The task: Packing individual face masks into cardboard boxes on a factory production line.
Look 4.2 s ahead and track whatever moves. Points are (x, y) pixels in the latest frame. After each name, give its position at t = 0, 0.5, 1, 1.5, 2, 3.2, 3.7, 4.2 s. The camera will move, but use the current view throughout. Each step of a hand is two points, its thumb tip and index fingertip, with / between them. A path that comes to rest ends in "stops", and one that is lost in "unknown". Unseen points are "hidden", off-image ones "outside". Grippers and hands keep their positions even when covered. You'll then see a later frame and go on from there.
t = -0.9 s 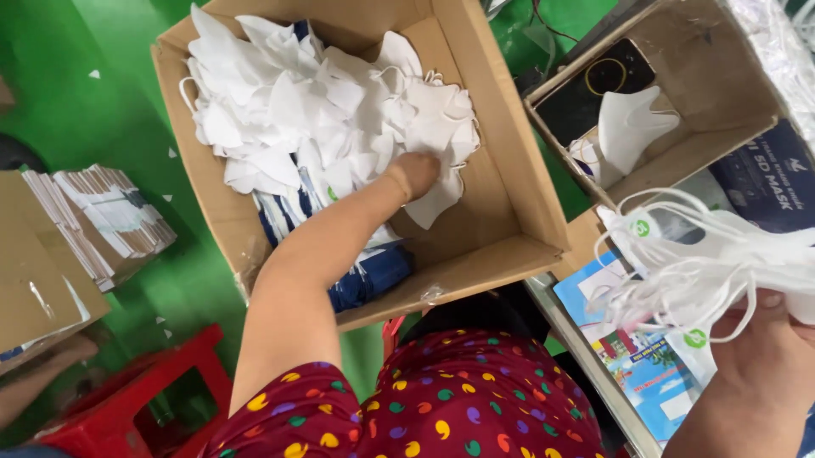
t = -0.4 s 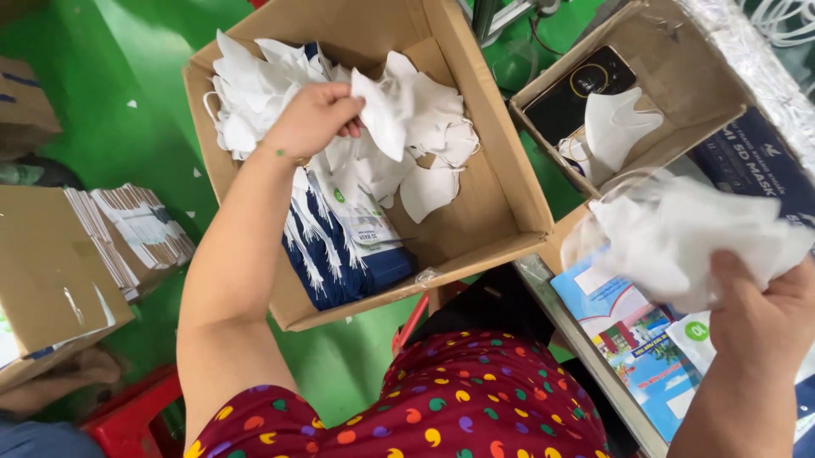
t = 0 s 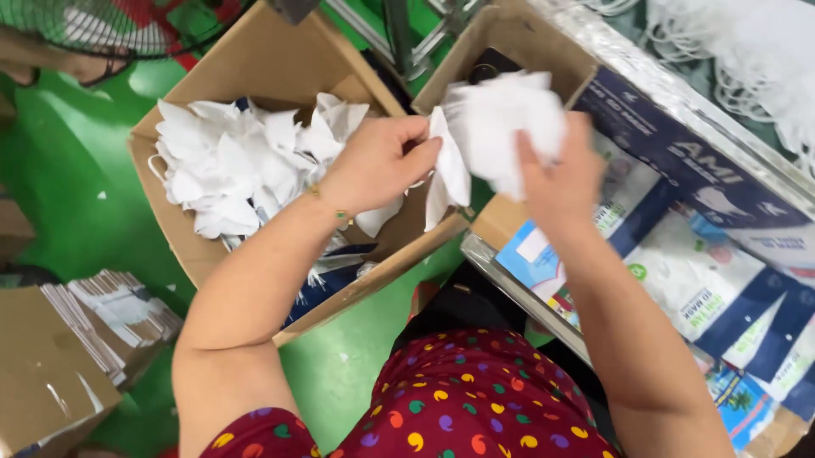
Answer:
stack of white face masks: (507, 127) (493, 131) (605, 214) (574, 292) (598, 304) (612, 247) (621, 260) (584, 249)
white and navy mask pouch: (624, 197) (624, 197) (624, 197) (624, 197) (599, 175) (760, 183) outside (760, 268)
left hand: (437, 148)/(428, 162) (443, 154)/(441, 107) (290, 142)/(250, 75) (542, 278)/(584, 256) (571, 205)/(569, 203) (607, 227)/(601, 220) (629, 239)/(637, 217) (581, 200)/(579, 198)
right hand: (524, 136)/(547, 120) (515, 139)/(527, 111) (616, 233)/(625, 215) (560, 303)/(581, 273) (600, 319)/(599, 305) (614, 255)/(629, 246) (597, 283)/(597, 272) (581, 273)/(594, 241)

